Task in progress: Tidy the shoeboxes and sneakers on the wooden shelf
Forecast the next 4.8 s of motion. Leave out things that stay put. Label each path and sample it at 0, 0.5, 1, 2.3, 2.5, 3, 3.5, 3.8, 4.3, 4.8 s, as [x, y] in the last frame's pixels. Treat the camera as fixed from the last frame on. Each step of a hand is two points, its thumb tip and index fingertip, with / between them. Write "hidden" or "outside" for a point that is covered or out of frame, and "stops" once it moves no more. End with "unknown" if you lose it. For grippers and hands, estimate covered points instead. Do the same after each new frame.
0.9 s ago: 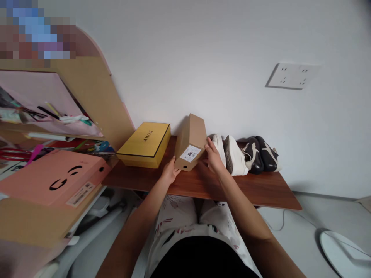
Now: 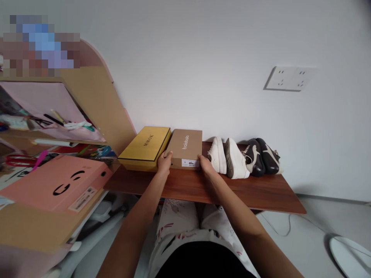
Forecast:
white sneaker: [217, 155] [217, 155] [219, 152] [211, 149] [212, 150] [211, 154] stops
white sneaker: [236, 159] [236, 159] [233, 156] [228, 153] stops
black sneaker with cream laces: [254, 158] [254, 158] [254, 158] [254, 158] [254, 158] [252, 153] [248, 152] [245, 151] [248, 151] [247, 155]
left hand: [173, 152]/[170, 151] [206, 162]/[198, 152] [223, 167]/[214, 161] [216, 166]/[217, 159] [228, 168]/[229, 155] [261, 172]/[254, 165] [261, 173]/[260, 165] [257, 171]/[256, 163] [259, 169]/[260, 158] [182, 170]/[181, 170]
right hand: [199, 155]/[195, 157] [239, 166]/[241, 162] [233, 171]/[237, 169] [226, 169]/[227, 161] [236, 161]/[238, 155] [272, 165]/[273, 164] [266, 169]/[266, 163] [265, 168]/[265, 162] [268, 162]/[269, 157] [204, 177]/[204, 176]

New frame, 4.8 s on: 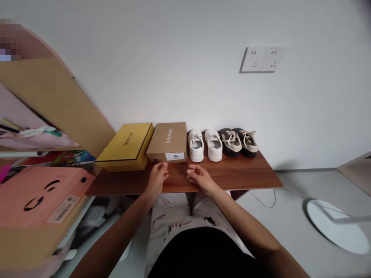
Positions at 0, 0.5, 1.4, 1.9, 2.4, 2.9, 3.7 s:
left hand: [165, 165]/[165, 165] [118, 155]/[116, 158] [131, 172]/[129, 171] [136, 171]/[127, 162] [205, 153]/[203, 148] unknown

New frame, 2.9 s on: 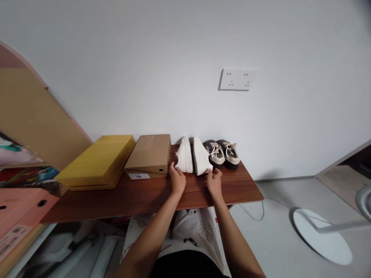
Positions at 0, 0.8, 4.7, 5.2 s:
yellow shoebox: [99, 161] [99, 161] [94, 158] [88, 161]
right hand: [211, 170]/[215, 169] [245, 160]/[247, 160] [101, 165]/[114, 157] [100, 167]/[105, 170]

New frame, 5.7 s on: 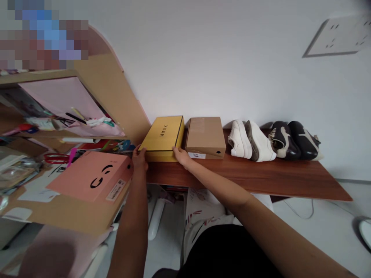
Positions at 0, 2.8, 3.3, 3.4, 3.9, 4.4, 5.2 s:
brown cardboard shoebox: [206, 137] [202, 134] [212, 133] [212, 132] [206, 133] [203, 137] [202, 136]
left hand: [145, 147]/[141, 145] [187, 137]/[191, 136] [196, 151]/[196, 153] [195, 150]/[195, 151] [191, 141]/[186, 139] [190, 144]/[186, 141] [246, 152]/[233, 142]

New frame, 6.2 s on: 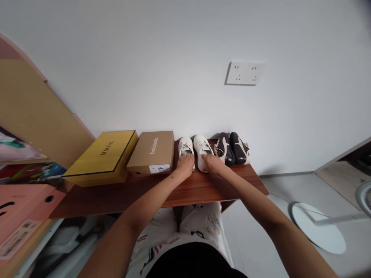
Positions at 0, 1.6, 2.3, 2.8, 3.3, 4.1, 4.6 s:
brown cardboard shoebox: [152, 152] [152, 152] [152, 152] [152, 152] [152, 152] [153, 153] [147, 146]
yellow shoebox: [103, 158] [103, 158] [103, 158] [103, 158] [103, 158] [103, 157] [100, 139]
left hand: [192, 170]/[193, 160] [232, 161]/[226, 157] [229, 165]/[228, 160] [223, 172]/[225, 161] [157, 184]/[160, 194] [99, 172]/[99, 180] [110, 172]/[102, 173]

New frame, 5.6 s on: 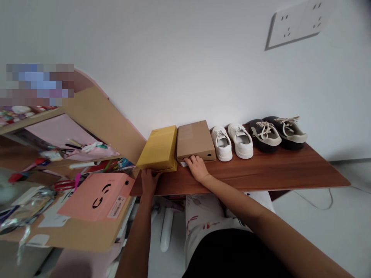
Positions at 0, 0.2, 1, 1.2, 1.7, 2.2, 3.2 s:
white sneaker: [240, 141] [240, 141] [246, 136] [245, 136] [248, 137] stops
black sneaker with cream laces: [264, 135] [264, 135] [264, 135] [264, 135] [264, 135] [273, 127] [269, 133]
black sneaker with cream laces: [288, 133] [288, 133] [288, 133] [288, 133] [288, 133] [296, 123] [287, 125]
left hand: [159, 173]/[155, 173] [158, 172]/[152, 170] [225, 144]/[224, 148] [223, 147]/[224, 149] [252, 160]/[249, 149] [277, 130]/[274, 130] [168, 163]/[164, 158]
right hand: [189, 163]/[185, 160] [190, 165]/[185, 160] [253, 144]/[258, 143] [259, 143]/[262, 145] [280, 143]/[285, 140] [314, 133]/[317, 134] [288, 143]/[293, 135]

